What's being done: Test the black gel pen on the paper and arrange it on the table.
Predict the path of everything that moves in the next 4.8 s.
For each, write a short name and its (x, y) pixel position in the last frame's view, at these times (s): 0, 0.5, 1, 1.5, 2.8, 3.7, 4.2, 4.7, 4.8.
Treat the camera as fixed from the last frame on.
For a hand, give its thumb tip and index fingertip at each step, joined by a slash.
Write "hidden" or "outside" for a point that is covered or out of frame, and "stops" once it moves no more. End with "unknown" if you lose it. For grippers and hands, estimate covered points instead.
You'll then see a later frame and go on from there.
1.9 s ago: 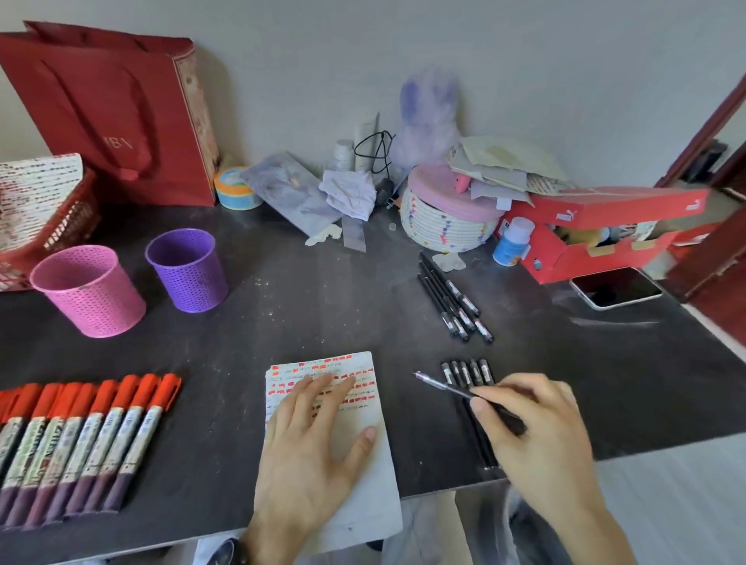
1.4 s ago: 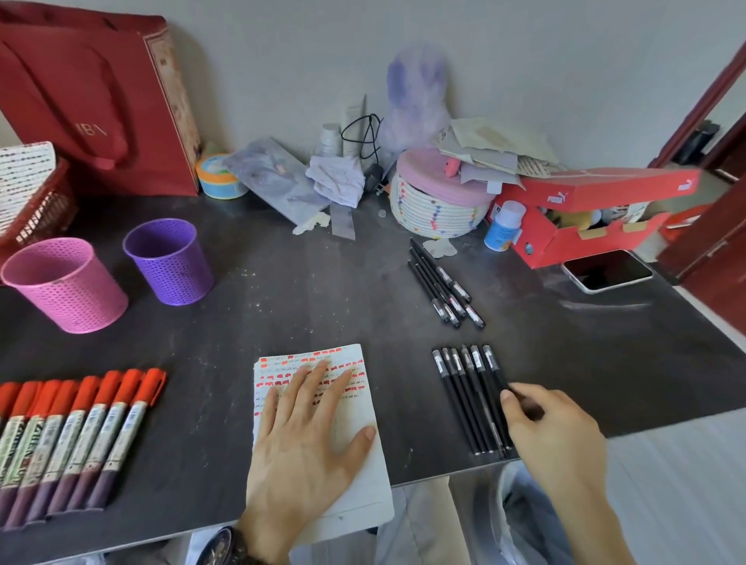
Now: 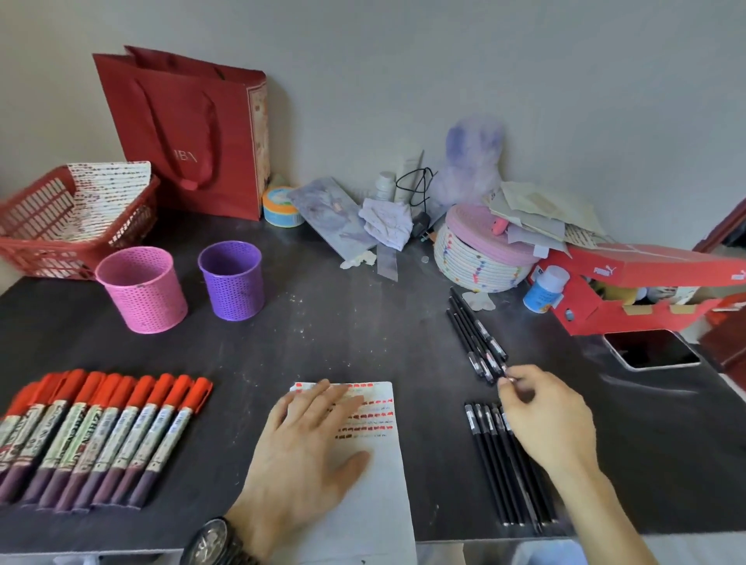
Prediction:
black gel pen: (474, 348) (463, 334) (431, 376) (416, 431) (448, 406) (436, 412) stops
left hand: (365, 455)/(361, 407) (361, 449)/(348, 388) (351, 449)/(350, 397) (394, 493)/(390, 459) (392, 453)/(367, 413) (394, 455)/(364, 402) stops
right hand: (504, 382)/(503, 377) (464, 352)/(475, 359) (431, 404)/(421, 393) (391, 464)/(385, 456) (412, 387)/(419, 417) (400, 399)/(412, 427) stops

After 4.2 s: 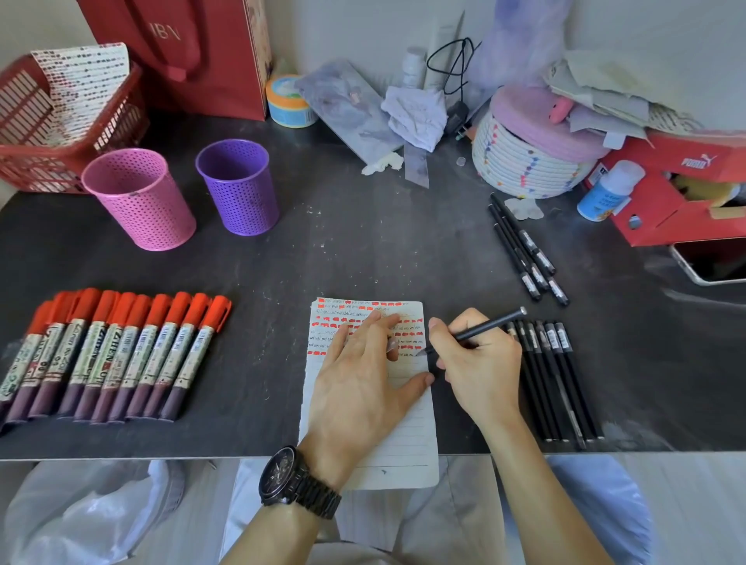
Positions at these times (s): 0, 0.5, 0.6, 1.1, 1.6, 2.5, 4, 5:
black gel pen: (476, 331) (476, 330) (477, 331) (479, 330) (507, 344) (472, 345) (514, 364) (605, 385)
left hand: (429, 373)/(394, 320) (430, 372)/(395, 320) (431, 373)/(396, 319) (425, 365)/(398, 334) (392, 343)/(398, 326) (408, 356)/(408, 341) (414, 365)/(408, 326) (431, 378)/(397, 321)
right hand: (435, 320)/(447, 348) (437, 320)/(448, 347) (436, 320)/(448, 346) (437, 314)/(450, 342) (485, 325)/(475, 339) (463, 329)/(454, 343) (526, 375)/(516, 359) (596, 395)/(590, 386)

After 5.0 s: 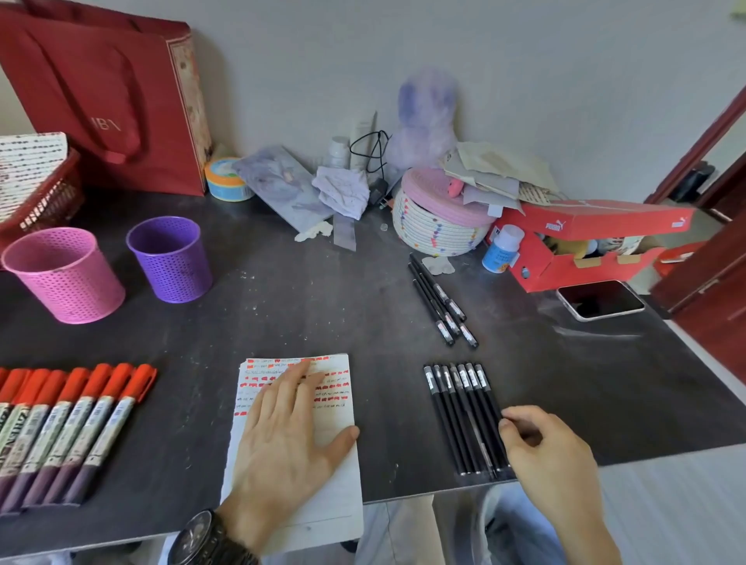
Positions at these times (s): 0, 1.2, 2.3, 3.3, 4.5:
black gel pen: (436, 289) (436, 277) (332, 418) (388, 379) (388, 378)
lined paper with red and black scribbles: (295, 448) (295, 448) (295, 448) (281, 441) (279, 440)
left hand: (352, 426)/(323, 374) (312, 426)/(297, 367) (303, 431)/(278, 453) (335, 416)/(312, 379) (339, 416)/(313, 371)
right hand: (503, 426)/(496, 418) (435, 284)/(440, 279) (312, 416)/(311, 426) (361, 361)/(352, 374) (352, 369)/(359, 397)

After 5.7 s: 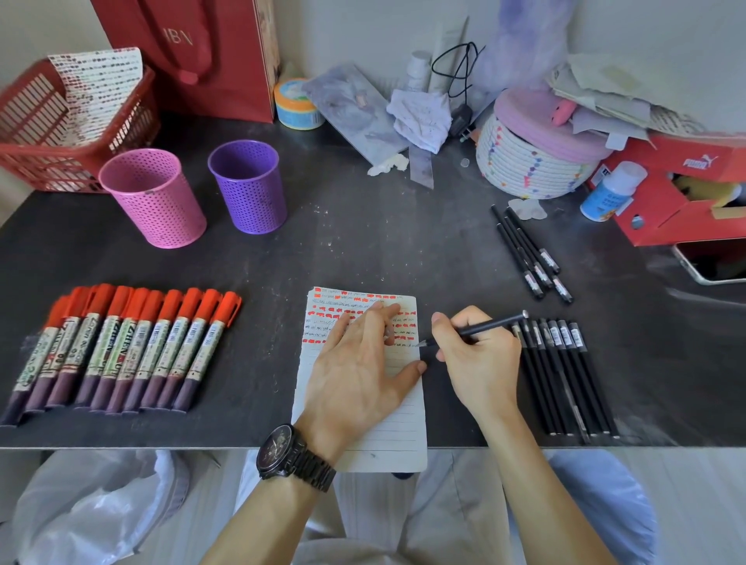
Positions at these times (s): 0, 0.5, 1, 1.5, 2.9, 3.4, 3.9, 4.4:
black gel pen: (476, 328) (481, 327) (498, 331) (475, 332) (495, 331) (613, 389) stops
left hand: (422, 359)/(394, 310) (406, 347)/(395, 316) (398, 332)/(402, 315) (401, 346)/(397, 331) (398, 345)/(398, 317) (442, 358)/(419, 305) (361, 352)/(353, 302) (341, 376)/(328, 315)
right hand: (438, 316)/(445, 344) (442, 307)/(449, 339) (470, 316)/(463, 318) (461, 319)/(452, 327) (502, 327)/(492, 321) (617, 394)/(617, 388) (569, 264)/(571, 260) (550, 257)/(551, 255)

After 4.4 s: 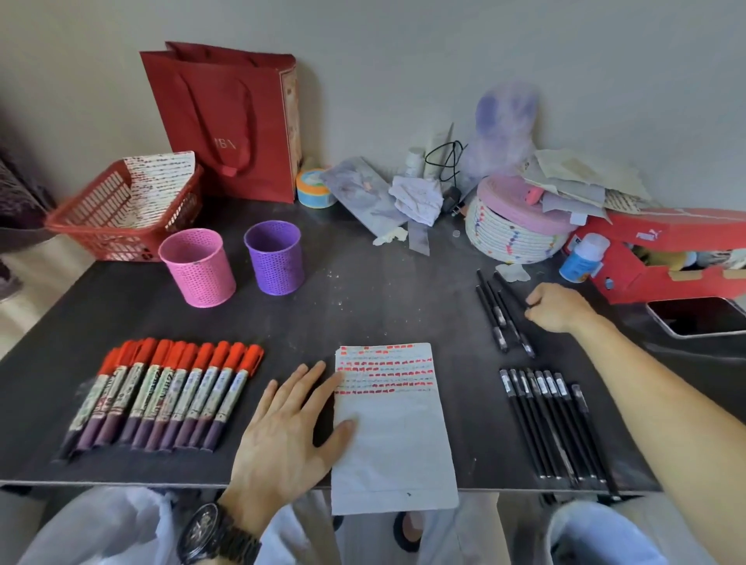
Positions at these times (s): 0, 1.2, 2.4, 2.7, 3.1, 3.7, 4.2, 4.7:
black gel pen: (519, 301) (397, 445) (388, 371) (388, 371) (390, 371) (391, 364) (374, 372) (366, 369)
left hand: (349, 417)/(338, 364) (368, 470)/(331, 509) (344, 411)/(334, 364) (344, 410)/(333, 364) (344, 410)/(335, 365) (322, 376)/(326, 356) (328, 381)/(334, 375) (344, 391)/(340, 364)
right hand: (534, 314)/(536, 312) (372, 445)/(360, 457) (356, 369)/(362, 388) (357, 369)/(363, 389) (358, 370)/(366, 389) (374, 349)/(371, 360) (357, 361)/(361, 376) (344, 361)/(343, 371)

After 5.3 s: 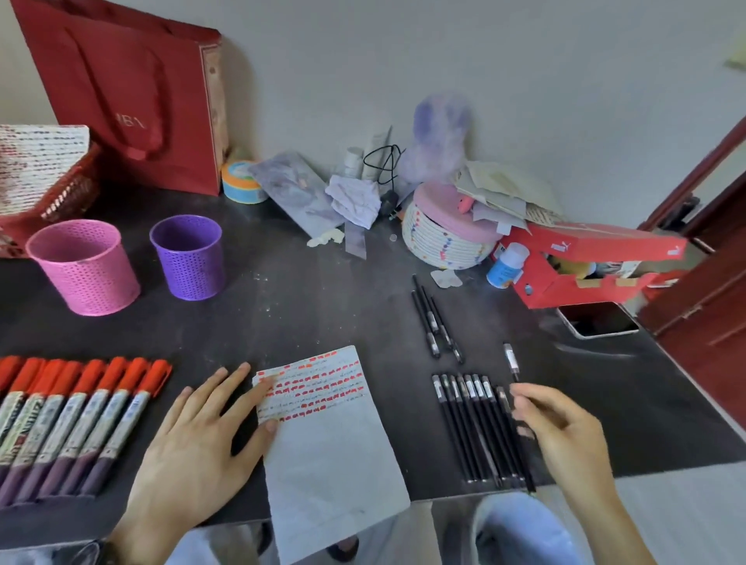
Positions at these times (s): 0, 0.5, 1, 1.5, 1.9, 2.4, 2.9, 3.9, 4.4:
black gel pen: (519, 390) (527, 427) (513, 423) (519, 428) stops
black gel pen: (446, 331) (446, 331) (446, 331) (446, 331) (452, 333) (462, 311) (335, 411) (363, 388) (330, 395)
left hand: (270, 419)/(267, 387) (269, 425)/(267, 386) (269, 423)/(266, 382) (288, 438)/(272, 393) (280, 428)/(272, 372) (283, 426)/(271, 377) (289, 446)/(277, 395) (230, 411)/(250, 396) (278, 429)/(267, 385)
right hand: (518, 405)/(511, 394) (523, 436)/(515, 425) (505, 413)/(503, 405) (449, 339)/(460, 326) (444, 346)/(457, 336) (451, 320)/(460, 320) (316, 425)/(315, 412) (337, 366)/(339, 383) (298, 374)/(313, 406)

